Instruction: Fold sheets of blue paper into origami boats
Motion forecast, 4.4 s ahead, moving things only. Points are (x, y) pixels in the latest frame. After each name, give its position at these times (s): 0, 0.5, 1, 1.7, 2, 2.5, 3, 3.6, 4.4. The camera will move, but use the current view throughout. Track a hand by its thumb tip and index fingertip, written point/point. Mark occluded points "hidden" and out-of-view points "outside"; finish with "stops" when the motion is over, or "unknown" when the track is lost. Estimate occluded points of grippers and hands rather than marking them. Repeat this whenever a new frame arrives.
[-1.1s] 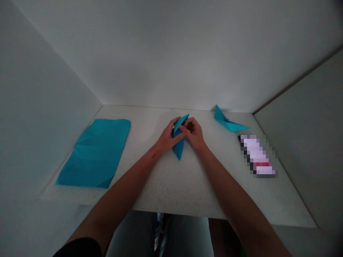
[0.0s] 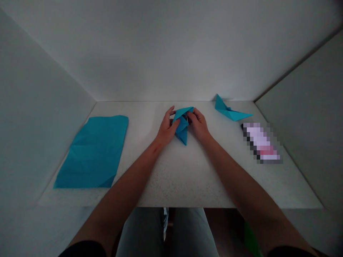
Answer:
blue origami boat paper: (182, 124) (179, 128) (181, 123) (176, 116) (176, 115) (179, 117) (174, 119) (178, 122) (178, 124)
left hand: (180, 118)/(175, 106) (168, 111)/(165, 108) (175, 122)/(172, 109) (167, 115)/(165, 107) (166, 111)/(163, 107) (171, 113)/(169, 113) (166, 112)/(166, 111) (168, 114)/(167, 107) (170, 113)/(169, 114)
right hand: (186, 112)/(186, 117) (190, 116)/(188, 117) (190, 107)/(193, 115) (178, 116)/(180, 116) (181, 116)/(183, 115) (179, 119)/(182, 112) (180, 124)/(179, 115) (182, 115)/(181, 108) (181, 115)/(179, 113)

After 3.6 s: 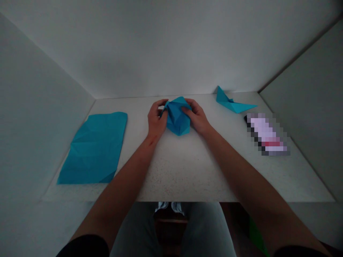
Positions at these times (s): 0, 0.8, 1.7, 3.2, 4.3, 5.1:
blue origami boat paper: (178, 116) (178, 118) (179, 121) (177, 113) (173, 91) (153, 98)
left hand: (167, 108)/(166, 102) (169, 107)/(168, 109) (171, 114)/(164, 104) (146, 100)/(150, 107) (160, 102)/(160, 99) (122, 103)/(123, 109)
right hand: (181, 108)/(180, 102) (180, 109)/(179, 107) (181, 109)/(182, 110) (195, 98)/(194, 98) (193, 100)/(190, 98) (187, 103)/(190, 107)

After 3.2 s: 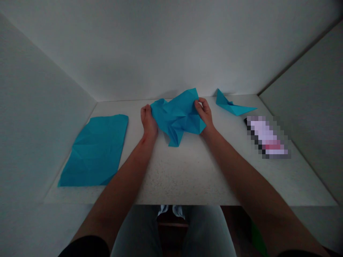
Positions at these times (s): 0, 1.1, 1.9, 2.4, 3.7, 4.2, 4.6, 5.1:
blue origami boat paper: (177, 116) (173, 94) (154, 101) (96, 144) (97, 150) stops
blue origami boat paper: (232, 106) (232, 106) (232, 106) (232, 106) (232, 106) (230, 108) (175, 96) (176, 120)
left hand: (147, 103)/(151, 109) (160, 104)/(160, 101) (122, 106)/(124, 111) (69, 173)/(51, 172) (195, 113)/(194, 98) (226, 111)/(227, 110) (172, 106)/(179, 102) (174, 118)/(175, 112)
right hand: (195, 101)/(194, 101) (193, 102)/(190, 100) (187, 105)/(190, 109) (182, 108)/(186, 110) (180, 109)/(182, 111) (175, 113)/(178, 115) (180, 111)/(181, 113) (176, 116)/(178, 113)

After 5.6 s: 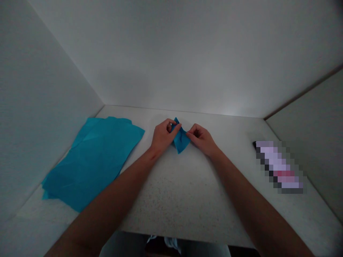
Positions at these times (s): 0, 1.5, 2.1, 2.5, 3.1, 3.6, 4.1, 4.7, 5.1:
blue origami boat paper: (180, 137) (181, 138) (179, 133) (171, 133) (179, 134) (184, 129) (183, 126) (185, 121) (184, 123)
left hand: (180, 125)/(176, 127) (174, 123)/(172, 125) (167, 113)/(163, 121) (161, 112)/(158, 116) (171, 118)/(167, 120) (184, 127)/(175, 129) (177, 120)/(171, 125) (177, 120)/(171, 118) (176, 121)/(178, 124)
right hand: (184, 133)/(191, 135) (187, 133)/(188, 124) (188, 129)/(189, 128) (181, 136)/(182, 127) (184, 134)/(184, 125) (192, 127)/(193, 120) (188, 128)/(191, 119) (191, 126)/(193, 118) (191, 126)/(192, 125)

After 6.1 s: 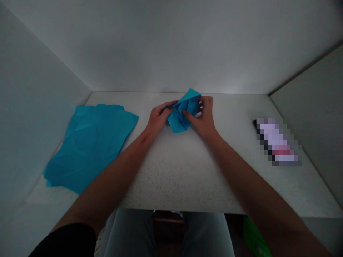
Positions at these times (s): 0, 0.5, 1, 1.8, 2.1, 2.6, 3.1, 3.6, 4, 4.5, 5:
blue origami boat paper: (183, 111) (188, 112) (191, 117) (185, 104) (184, 109) (187, 104) (195, 112) (135, 135) (75, 159) (78, 154) (77, 153)
left hand: (174, 107)/(178, 104) (181, 114)/(183, 111) (184, 118)/(187, 115) (168, 101)/(168, 98) (160, 96)/(162, 102) (151, 94)/(153, 100) (153, 95)/(154, 100) unknown
right hand: (183, 112)/(192, 101) (197, 102)/(192, 105) (198, 100)/(198, 105) (210, 97)/(207, 103) (216, 96)/(210, 101) (223, 97)/(217, 102) (235, 96)/(221, 99) (234, 93)/(216, 99) (229, 94)/(215, 100) (222, 90)/(209, 101) (221, 87)/(207, 101)

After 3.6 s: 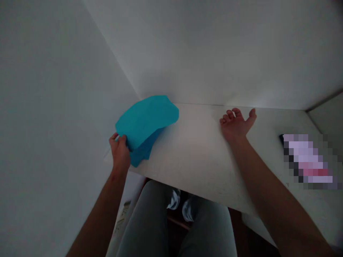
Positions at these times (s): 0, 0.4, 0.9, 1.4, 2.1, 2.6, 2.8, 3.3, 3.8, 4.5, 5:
blue origami boat paper: (166, 132) (130, 141) (130, 139) (130, 139) (126, 140) (142, 127) (164, 104) (195, 120) (199, 124) (201, 131) (201, 135)
right hand: (255, 107)/(237, 111) (250, 107)/(234, 112) (242, 104)/(229, 112) (242, 101)/(227, 112) (238, 100)/(222, 113) (240, 100)/(224, 113) (242, 101)/(226, 112) (241, 104)/(226, 107) (215, 120)/(215, 114) (218, 119)/(220, 119) (203, 141)/(203, 131)

